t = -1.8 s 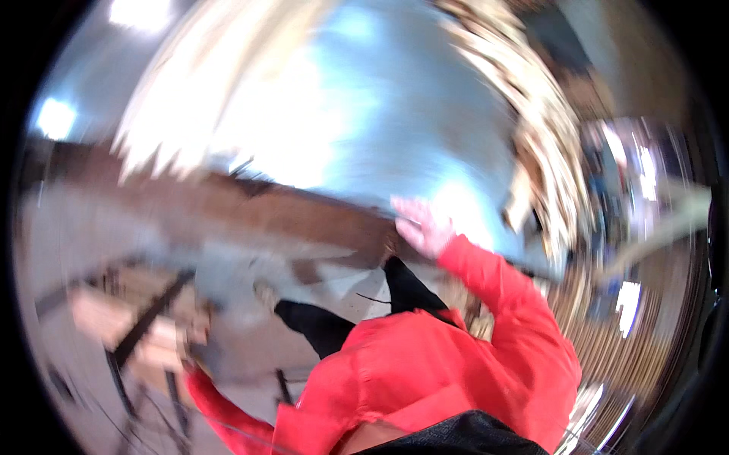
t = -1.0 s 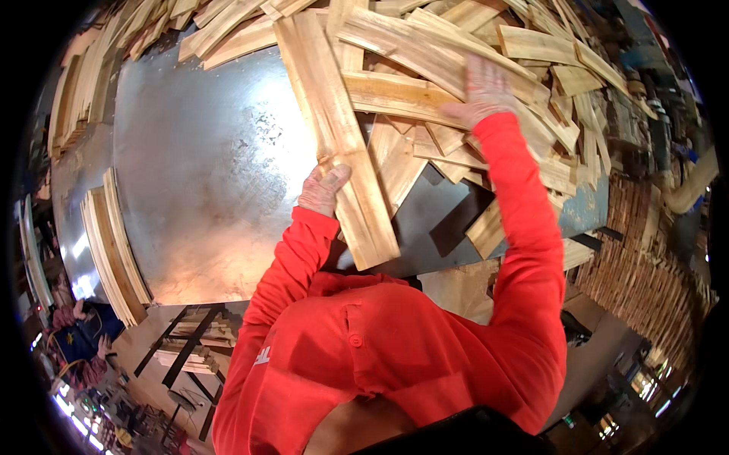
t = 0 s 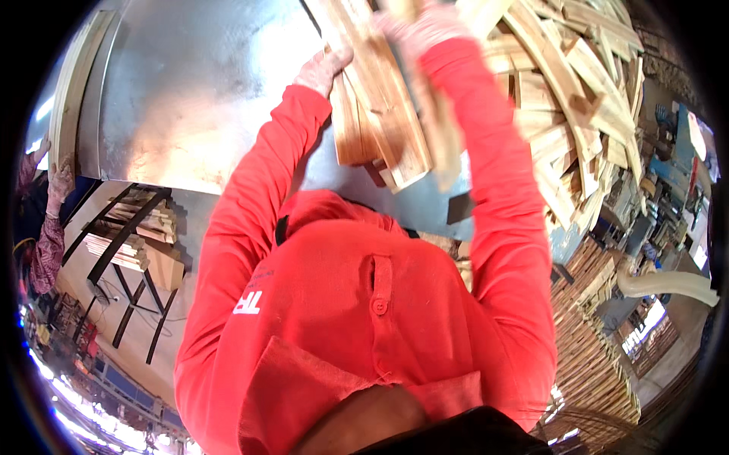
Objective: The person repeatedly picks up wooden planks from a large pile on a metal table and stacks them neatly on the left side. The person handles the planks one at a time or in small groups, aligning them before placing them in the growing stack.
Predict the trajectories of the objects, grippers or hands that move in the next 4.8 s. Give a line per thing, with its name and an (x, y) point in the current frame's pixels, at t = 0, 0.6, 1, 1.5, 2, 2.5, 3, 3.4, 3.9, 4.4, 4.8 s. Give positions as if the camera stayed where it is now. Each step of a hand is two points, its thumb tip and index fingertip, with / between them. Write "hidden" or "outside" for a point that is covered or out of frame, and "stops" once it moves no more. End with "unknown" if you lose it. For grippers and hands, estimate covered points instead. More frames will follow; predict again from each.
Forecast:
bundle of pale wooden planks: (367, 80) (334, 58) (280, 55) (184, 55) (176, 89) (148, 134) (144, 129) (144, 128) (137, 109) (143, 97) (196, 53)
wooden plank with orange grain: hidden hidden hidden outside (346, 1) (199, 109) (199, 109) (240, 80) (263, 3) hidden hidden
wide pale wooden plank: hidden hidden hidden outside outside (274, 35) hidden hidden hidden hidden hidden
pale plank with small knots: hidden hidden hidden hidden hidden hidden hidden hidden hidden outside (255, 8)
left hand: (347, 52)/(347, 50) (304, 61)/(307, 57) (286, 73)/(287, 61) (192, 115)/(167, 110) (187, 116)/(170, 105) (148, 131)/(145, 128) (151, 140)/(128, 128) (151, 143)/(129, 127) (148, 154)/(124, 144) (154, 152)/(135, 144) (184, 111)/(160, 95)
right hand: (383, 20)/(428, 1) (369, 142)/(406, 90) (313, 74)/(316, 41) outside (439, 7)/outside (266, 51)/(253, 49) (149, 149)/(148, 98) (243, 67)/(259, 59) (271, 47)/(286, 29) outside (243, 55)/(240, 60)

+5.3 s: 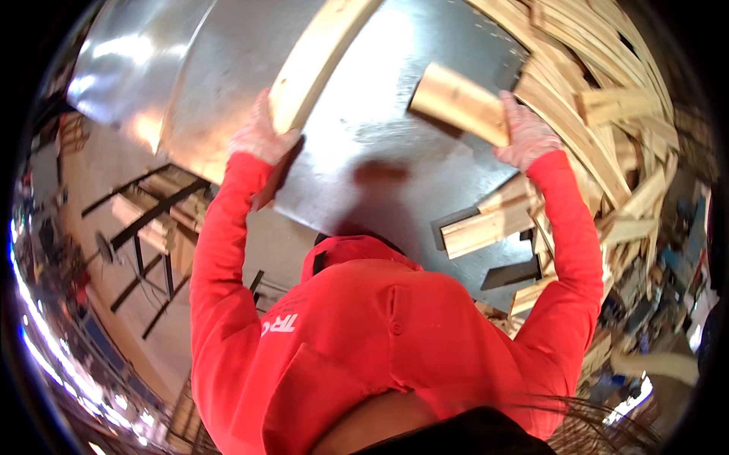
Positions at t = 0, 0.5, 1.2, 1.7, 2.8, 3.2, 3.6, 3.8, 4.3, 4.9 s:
bundle of pale wooden planks: (302, 85) (304, 92) (295, 101) (320, 81) (306, 88) (307, 93) (303, 104) (286, 62) (160, 49) (156, 43)
wooden plank with reddish streak: hidden hidden hidden (466, 187) (458, 123) (453, 142) (367, 116) (313, 79) (180, 89) (186, 101)
left hand: (295, 129)/(263, 89) (301, 141)/(258, 101) (289, 137)/(253, 92) (323, 158)/(278, 104) (308, 144)/(268, 96) (309, 140)/(272, 93) (266, 113)/(292, 100) (260, 81)/(262, 74) (159, 70)/(140, 58) (139, 104)/(136, 81)
right hand: (498, 146)/(506, 93) (425, 68)/(439, 41) outside (365, 38)/(378, 41) (455, 54)/(423, 48) (476, 63)/(448, 60) (386, 63)/(347, 65) (330, 24)/(303, 30) (200, 34)/(191, 40) (173, 90)/(178, 99)

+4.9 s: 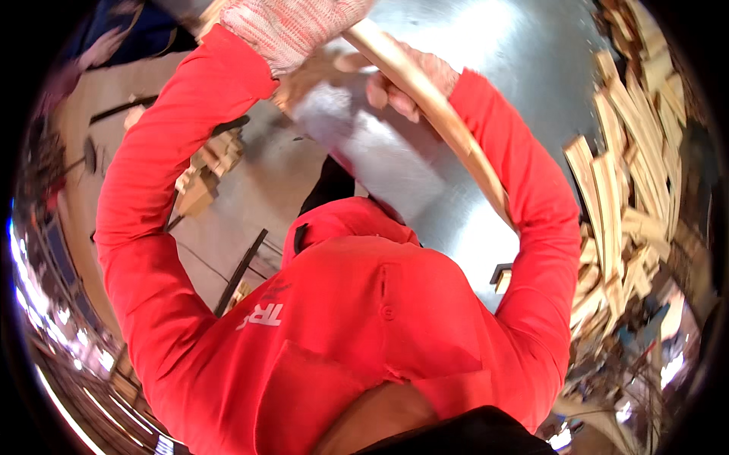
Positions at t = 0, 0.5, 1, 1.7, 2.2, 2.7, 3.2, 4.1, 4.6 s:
wooden plank with reddish streak: (419, 89) (202, 213) (148, 178) hidden hidden hidden hidden hidden hidden
knotty tan wooden plank: hidden hidden hidden (623, 214) (623, 214) (597, 216) (500, 185) (150, 209) (157, 167)
second bundle of pale wooden planks: hidden hidden hidden hidden hidden hidden (581, 185) (557, 101) (541, 114)
left hand: (322, 29)/outside (197, 292)/(203, 283) (163, 196)/(165, 198) (259, 192)/(265, 187) (557, 184)/(580, 147) (531, 117)/(559, 116) (456, 177)/(447, 163) (158, 205)/(157, 209) (173, 168)/(172, 166)
right hand: (382, 48)/(356, 52) (453, 57)/(468, 47) (298, 128)/(302, 109) (543, 230)/(569, 226) (575, 233)/(602, 213) (567, 208)/(592, 177) (563, 215)/(587, 201) (535, 131)/(573, 129) (512, 143)/(556, 144)

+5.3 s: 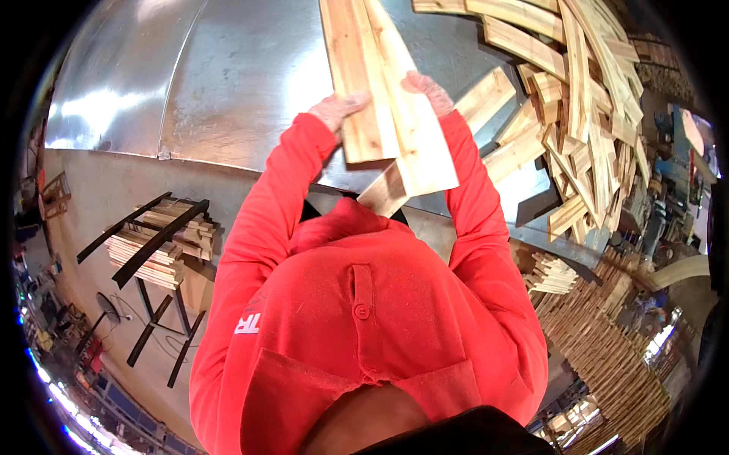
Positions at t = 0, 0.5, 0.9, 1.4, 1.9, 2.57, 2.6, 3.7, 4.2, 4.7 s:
second bundle of pale wooden planks: (382, 80) (349, 65) (355, 62) (359, 62) (419, 64) (280, 67) (286, 65) (313, 81) (314, 85) (212, 101)
wooden plank with brown knot: (442, 136) (454, 134) (374, 75) hidden hidden hidden hidden hidden hidden hidden
yellowish wooden plank: hidden hidden (590, 101) (579, 61) (445, 70) hidden hidden hidden hidden hidden
light wooden plank: hidden hidden hidden hidden hidden (537, 43) (526, 32) hidden hidden hidden
left hand: (349, 90)/(356, 95) (357, 124)/(342, 121) (320, 131)/(301, 104) (353, 117)/(345, 97) (424, 96)/(412, 90) (279, 122)/(243, 108) (283, 119)/(243, 103) (282, 112)/(274, 97) (260, 115)/(263, 102) (202, 111)/(192, 98)
right hand: (413, 72)/(378, 80) (442, 112)/(488, 113) (360, 66)/(391, 55) (561, 99)/(585, 90) (502, 126)/(515, 107) (561, 103)/(575, 68) (558, 92)/(566, 54) (322, 29)/(350, 42) (328, 69)/(346, 53) (396, 13)/(396, 19)

